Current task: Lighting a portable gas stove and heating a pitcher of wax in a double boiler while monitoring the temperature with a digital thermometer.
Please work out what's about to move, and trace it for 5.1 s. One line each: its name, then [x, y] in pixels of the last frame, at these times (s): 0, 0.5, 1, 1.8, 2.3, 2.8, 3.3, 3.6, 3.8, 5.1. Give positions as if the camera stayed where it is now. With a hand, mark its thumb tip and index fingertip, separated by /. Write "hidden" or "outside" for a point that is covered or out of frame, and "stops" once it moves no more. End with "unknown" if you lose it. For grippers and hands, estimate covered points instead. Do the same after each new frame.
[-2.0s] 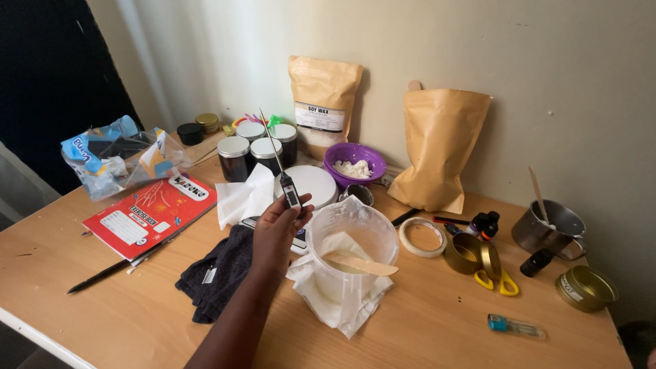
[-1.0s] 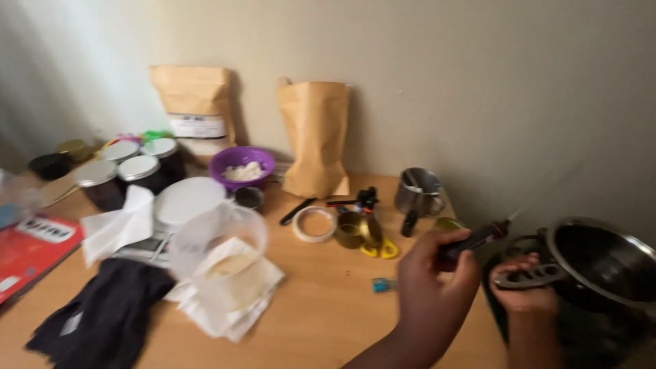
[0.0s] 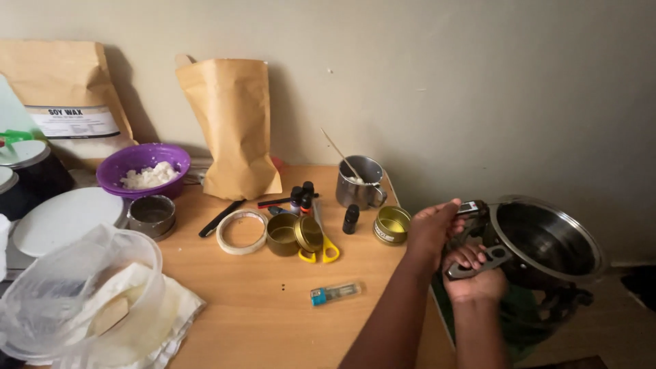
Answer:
digital probe thermometer: [476, 207] [486, 217] [494, 226] [498, 230] [499, 231] [495, 227] stops
left hand: [456, 204]/[459, 209] [476, 211]/[475, 214] [484, 220]/[482, 228] [487, 225]/[488, 214] [488, 227]/[487, 217] [484, 221]/[479, 216] [483, 220]/[480, 214] [479, 217]/[476, 211] [481, 218]/[475, 211] [486, 221]/[480, 212]

